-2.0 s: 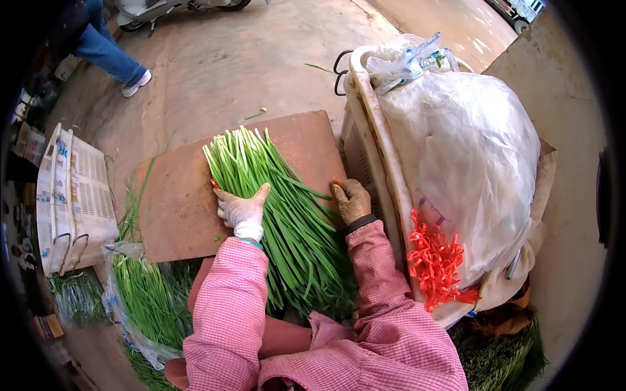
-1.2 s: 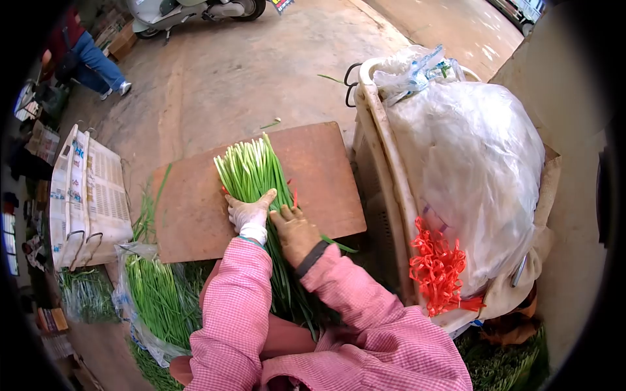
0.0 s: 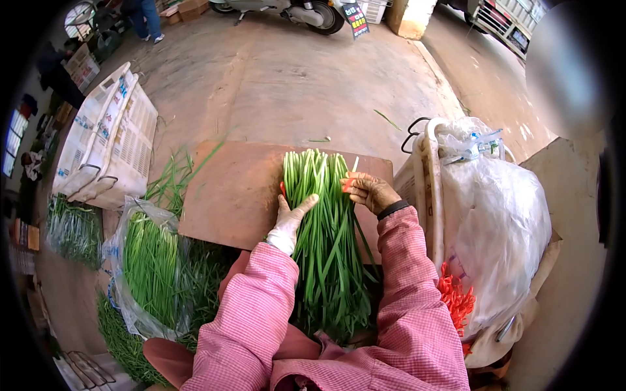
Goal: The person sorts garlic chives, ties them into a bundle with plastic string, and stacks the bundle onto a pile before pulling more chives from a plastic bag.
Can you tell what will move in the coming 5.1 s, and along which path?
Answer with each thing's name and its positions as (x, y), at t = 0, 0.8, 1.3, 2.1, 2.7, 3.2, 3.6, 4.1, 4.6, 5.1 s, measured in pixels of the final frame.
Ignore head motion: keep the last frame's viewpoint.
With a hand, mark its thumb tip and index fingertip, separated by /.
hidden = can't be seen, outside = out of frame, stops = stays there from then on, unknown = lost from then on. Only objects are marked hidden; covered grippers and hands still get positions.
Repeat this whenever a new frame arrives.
bunch of garlic chives: (323, 235) (303, 234) (303, 234) (303, 234) (311, 240) (299, 243) (307, 236) (310, 242) (344, 166) (207, 206)
red plastic string: (346, 186) (354, 181) (277, 194) (279, 195) (310, 202) (297, 204) (313, 206) (305, 208) (285, 218) (213, 207)
left hand: (314, 197)/(281, 195) (276, 190)/(277, 188) (284, 197)/(282, 195) (282, 196)/(284, 192) (306, 208)/(299, 202) (291, 185)/(259, 177) (288, 184)/(253, 195) (274, 209)/(303, 201) (278, 213)/(314, 196) (259, 284)/(267, 263)
right hand: (358, 177)/(350, 175) (352, 183)/(348, 181) (286, 198)/(286, 196) (290, 199)/(288, 194) (297, 215)/(330, 196) (296, 209)/(294, 203) (317, 207)/(311, 207) (305, 200)/(305, 200) (280, 202)/(290, 202) (215, 209)/(214, 209)

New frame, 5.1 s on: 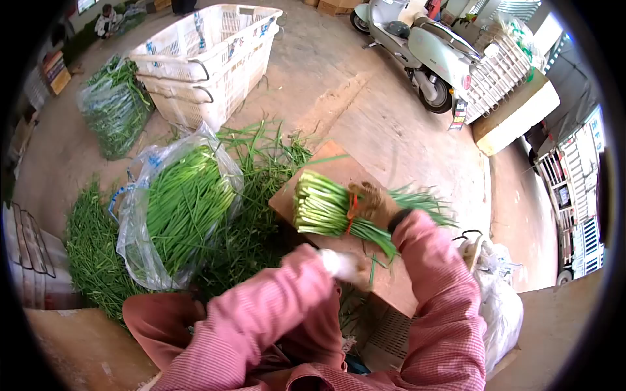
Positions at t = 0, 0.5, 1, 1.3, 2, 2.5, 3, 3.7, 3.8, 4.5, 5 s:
bunch of garlic chives: (367, 213) (372, 222) (379, 225) (375, 225) (374, 218) (417, 172) (418, 170) outside (138, 357) outside outside
red plastic string: (351, 212) (343, 230) (353, 240) (351, 244) (337, 218) (357, 218) (302, 242) (116, 302) (82, 278) outside (113, 386)
left hand: (369, 292)/(363, 278) (327, 235)/(334, 202) (339, 250)/(335, 207) (330, 241)/(330, 215) (340, 246)/(330, 222) (369, 241)/(371, 194) (375, 235)/(374, 207) (109, 344)/(160, 278) (83, 314)/(98, 266) outside/(193, 376) outside/(100, 348)
right hand: (354, 215)/(350, 213) (348, 236)/(346, 233) (354, 250)/(349, 246) (348, 256)/(342, 255) (387, 208)/(396, 195) (375, 226)/(380, 203) (351, 221)/(350, 208) (258, 357)/(217, 371) (272, 377)/(241, 383) (340, 228)/(339, 202) outside

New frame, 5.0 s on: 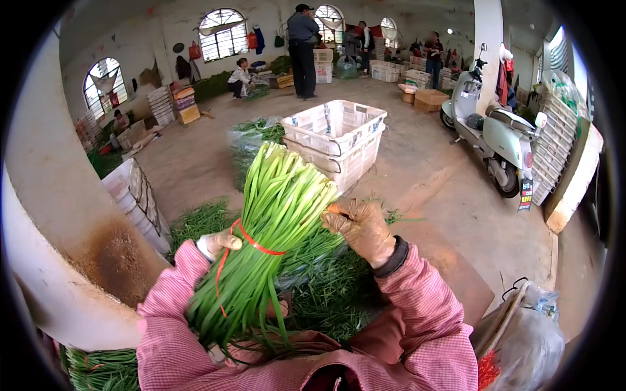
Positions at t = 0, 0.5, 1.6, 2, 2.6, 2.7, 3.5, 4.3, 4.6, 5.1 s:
bunch of garlic chives: (256, 252) (264, 328) (231, 315) (231, 319) (231, 322) (231, 322) (235, 323) (237, 313) stops
red plastic string: (256, 245) (259, 334) (231, 309) (231, 320) (231, 323) (230, 323) (233, 325) (237, 326) (237, 325) (242, 318)
left hand: (237, 244)/(265, 228) (247, 337)/(258, 320) (236, 320)/(234, 297) (243, 333)/(211, 309) (245, 331)/(212, 309) (246, 332)/(212, 309) (249, 332)/(214, 308) (247, 299)/(220, 270) (238, 295)/(219, 271) (242, 312)/(208, 269)
right hand: (326, 219)/(327, 218) (323, 270)/(325, 245) (309, 305)/(312, 271) (263, 269)/(248, 274) (251, 303)/(254, 292) (252, 299)/(254, 293) (259, 300)/(257, 294) (257, 295)/(260, 293) (281, 274)/(284, 267) (261, 305)/(265, 301)

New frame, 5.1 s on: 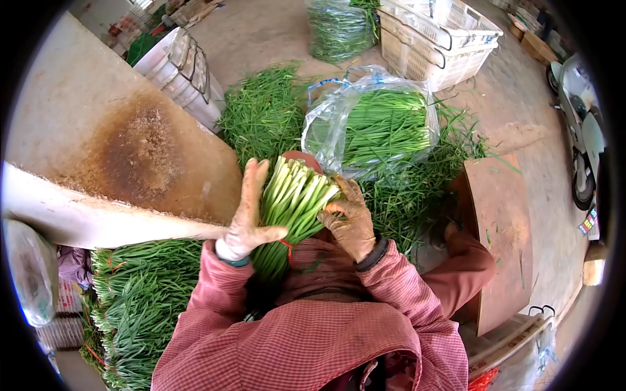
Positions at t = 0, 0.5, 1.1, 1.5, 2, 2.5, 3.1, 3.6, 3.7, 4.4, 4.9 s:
bunch of garlic chives: (282, 230) (280, 236) (287, 235) (280, 239) (256, 206) (260, 198) (275, 205) (307, 241) (303, 241) (301, 255) (287, 258)
red plastic string: (287, 244) (278, 241) (286, 242) (284, 241) (274, 204) (256, 194) (303, 226) (303, 250) (300, 249) (313, 251) (298, 256)
left hand: (290, 236)/(250, 160) (286, 267)/(265, 209) (294, 262)/(269, 215) (289, 261)/(264, 213) (268, 218)/(249, 165) (281, 190)/(258, 170) (306, 215)/(264, 181) (317, 273)/(305, 214) (314, 268)/(296, 218) (321, 272)/(294, 228) (306, 275)/(276, 234)
right hand: (318, 217)/(325, 213) (492, 147)/(500, 146) (404, 147)/(402, 140) (404, 141)/(407, 137) (303, 243)/(302, 245) (253, 205)/(249, 204) (353, 212)/(347, 186) (407, 168)/(354, 161) (418, 144)/(374, 134) (363, 168)/(365, 159) (315, 218)/(320, 209)

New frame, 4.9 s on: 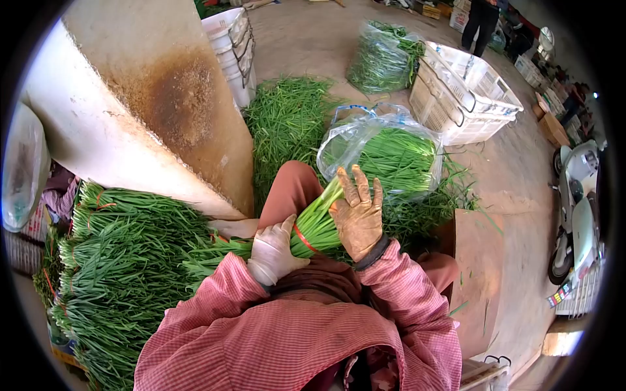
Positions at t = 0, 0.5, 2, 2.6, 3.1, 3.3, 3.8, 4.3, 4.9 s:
bunch of garlic chives: (293, 239) (276, 221) (321, 139) (338, 168) (311, 170) (312, 169) (314, 169) (320, 160) (328, 173)
red plastic string: (304, 240) (279, 217) (311, 99) (325, 106) (271, 108) (278, 112) (280, 120) (296, 126) (292, 122)
left hand: (306, 260)/(291, 215) (283, 239)/(281, 209) (296, 219)/(281, 140) (317, 145)/(337, 136) (290, 128)/(298, 125) (296, 135)/(304, 132) (302, 140)/(300, 139) (310, 169)/(315, 152) (305, 149)/(322, 145)
right hand: (334, 208)/(340, 203) (329, 202)/(334, 188) (350, 102)/(346, 101) (338, 122)/(365, 96) (407, 228)/(401, 221) (362, 194)/(359, 195) (355, 227)/(360, 218) (346, 185)/(355, 174) (420, 262)/(413, 251)

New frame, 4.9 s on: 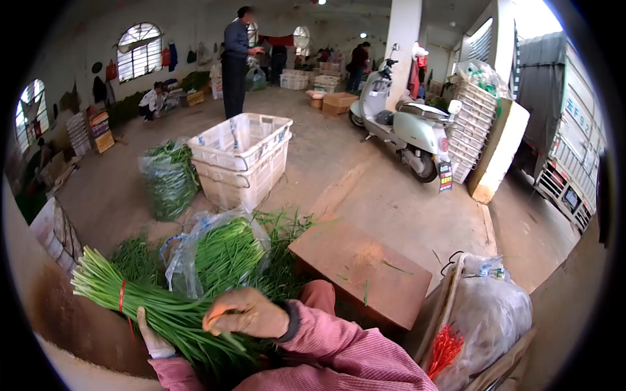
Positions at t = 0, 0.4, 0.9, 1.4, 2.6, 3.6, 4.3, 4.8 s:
bunch of garlic chives: (166, 313) (167, 323) (170, 326) (163, 330) (123, 337) hidden hidden hidden
red plastic string: (122, 296) (114, 309) (114, 309) (106, 309) (105, 345) hidden hidden hidden
left hand: (141, 309)/(149, 297) (130, 316)/(140, 306) (128, 321)/(139, 305) (122, 327)/(128, 308) (131, 346)/(110, 318) unknown
right hand: (215, 326)/(210, 324) (286, 303)/(281, 302) (231, 344)/(225, 337) (215, 332)/(211, 326) (156, 365)/(125, 298) (152, 334)/(148, 328) (165, 336)/(167, 336) unknown

